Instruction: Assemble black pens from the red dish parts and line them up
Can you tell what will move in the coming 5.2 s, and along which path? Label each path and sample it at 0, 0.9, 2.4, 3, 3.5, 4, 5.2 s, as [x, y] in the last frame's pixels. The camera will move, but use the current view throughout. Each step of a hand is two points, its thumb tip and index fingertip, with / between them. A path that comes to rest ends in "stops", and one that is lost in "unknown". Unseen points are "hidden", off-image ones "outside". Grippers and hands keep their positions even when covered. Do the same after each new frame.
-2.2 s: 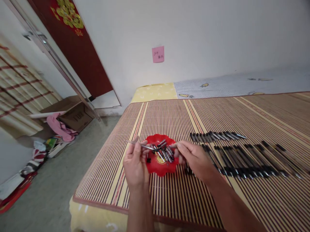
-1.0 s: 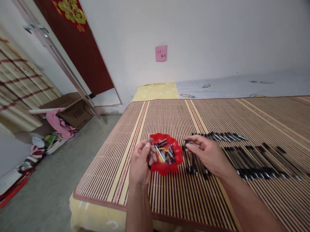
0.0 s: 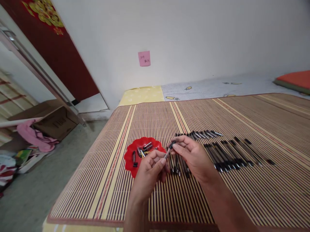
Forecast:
black pen with clear barrel: [168, 153] [177, 149] [169, 161] hidden hidden [169, 162] [169, 162]
left hand: [167, 157]/[167, 160] [151, 151]/[151, 146] [113, 156]/[112, 155] [107, 158]/[107, 157] [108, 158]/[108, 157] [108, 158]/[108, 157] [113, 155]/[111, 155]
right hand: [172, 145]/[171, 141] [183, 140]/[181, 139] [167, 158]/[166, 152] [152, 156]/[148, 159] [145, 158]/[146, 159] [149, 148]/[150, 149] [172, 137]/[173, 140]

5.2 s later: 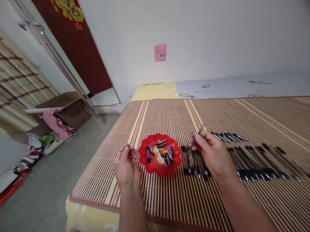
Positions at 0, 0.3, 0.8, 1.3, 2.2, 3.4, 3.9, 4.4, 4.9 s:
thin black ink refill: [195, 140] [207, 136] [221, 131] [229, 130] [220, 131] [185, 141] [172, 151] [175, 152] [167, 151]
left hand: [130, 146]/[128, 146] [130, 147]/[128, 146] [130, 149]/[128, 146] [134, 150]/[129, 146] [128, 148]/[126, 147] [135, 145]/[132, 143] [134, 145]/[132, 143] [135, 145]/[132, 143] [164, 155]/[162, 148]
right hand: [194, 135]/[193, 138] [206, 131]/[205, 134] [219, 127]/[218, 130] [227, 125]/[226, 129] [217, 128]/[216, 131] [185, 141]/[183, 138] [173, 153]/[169, 154] [174, 152]/[170, 153] [171, 152]/[167, 152]

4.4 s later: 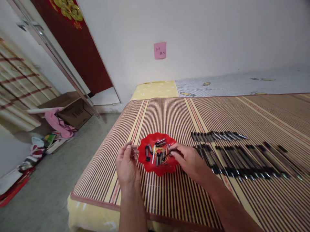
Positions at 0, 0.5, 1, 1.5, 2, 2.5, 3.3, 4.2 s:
thin black ink refill: [173, 151] [165, 150] [147, 148] [134, 146] [139, 144] [147, 144] [150, 137] [125, 140]
left hand: [133, 145]/[131, 142] [162, 154]/[160, 147] [152, 147]/[149, 143] [134, 145]/[129, 144] [142, 144]/[136, 145] [154, 144]/[147, 145] [163, 145]/[162, 144] [132, 144]/[131, 145]
right hand: [173, 151]/[168, 152] [169, 151]/[166, 151] [166, 155]/[162, 156] [167, 161]/[166, 165] [165, 151]/[163, 149] [165, 150]/[163, 147] [164, 146]/[167, 152] [202, 128]/[203, 135]

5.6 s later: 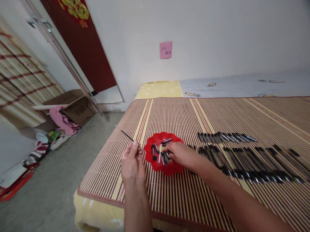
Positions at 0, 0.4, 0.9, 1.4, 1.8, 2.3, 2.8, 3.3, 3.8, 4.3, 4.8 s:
thin black ink refill: [127, 136] [159, 137] [178, 141] [196, 145] [212, 149] [212, 150] [202, 148] [199, 147] [200, 151] [203, 152] [188, 156]
left hand: [138, 140]/[135, 143] [170, 147]/[166, 148] [228, 174]/[209, 167] [212, 166]/[207, 165] [216, 165]/[206, 160] [214, 167]/[207, 161] [209, 158]/[200, 155] [211, 159]/[200, 155] [213, 158]/[204, 157] [185, 159]/[181, 152] [173, 165]/[175, 168]
right hand: [171, 153]/[167, 156] [194, 142]/[190, 141] [208, 154]/[214, 164] [206, 156]/[214, 167] [208, 153]/[215, 166] [209, 153]/[214, 165] [210, 164]/[206, 158] [207, 164]/[206, 161] [210, 162]/[209, 162] [207, 158]/[209, 158] [189, 166]/[189, 166]

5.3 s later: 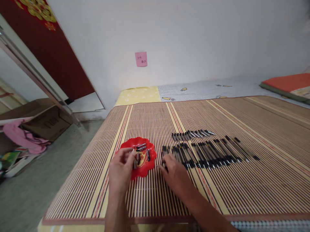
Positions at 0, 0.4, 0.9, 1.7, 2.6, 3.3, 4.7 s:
clear and black pen cap: [141, 146] [141, 146] [140, 146] [138, 146] [146, 136] [171, 133] hidden
clear and black pen cap: hidden hidden hidden hidden [138, 160] [138, 160] [149, 135]
left hand: [135, 154]/[133, 153] [108, 155]/[104, 153] [105, 157]/[103, 156] [107, 157]/[105, 154] [107, 157]/[105, 155] [109, 156]/[107, 154] [104, 158]/[103, 156]
right hand: [163, 164]/[163, 165] [170, 159]/[168, 161] [143, 147]/[139, 150] [141, 147]/[139, 143] [146, 140]/[147, 140] [169, 136]/[171, 136] [151, 139]/[150, 138]

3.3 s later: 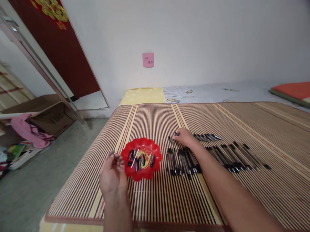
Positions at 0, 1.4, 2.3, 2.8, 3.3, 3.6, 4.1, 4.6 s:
clear and black pen cap: [143, 160] [156, 136] [164, 139] [169, 141] [169, 141] hidden hidden hidden
clear and black pen cap: [139, 164] [139, 164] [139, 164] [139, 164] [140, 154] [141, 148] [144, 148] [166, 141]
left hand: [115, 155]/[113, 153] [110, 156]/[109, 154] [112, 156]/[111, 153] [112, 156]/[111, 154] [114, 155]/[113, 153] [134, 150]/[133, 146] [144, 151]/[141, 146] [133, 148]/[133, 145]
right hand: [174, 138]/[177, 139] [157, 140]/[156, 139] [155, 144]/[152, 144] [145, 161]/[142, 165] unknown

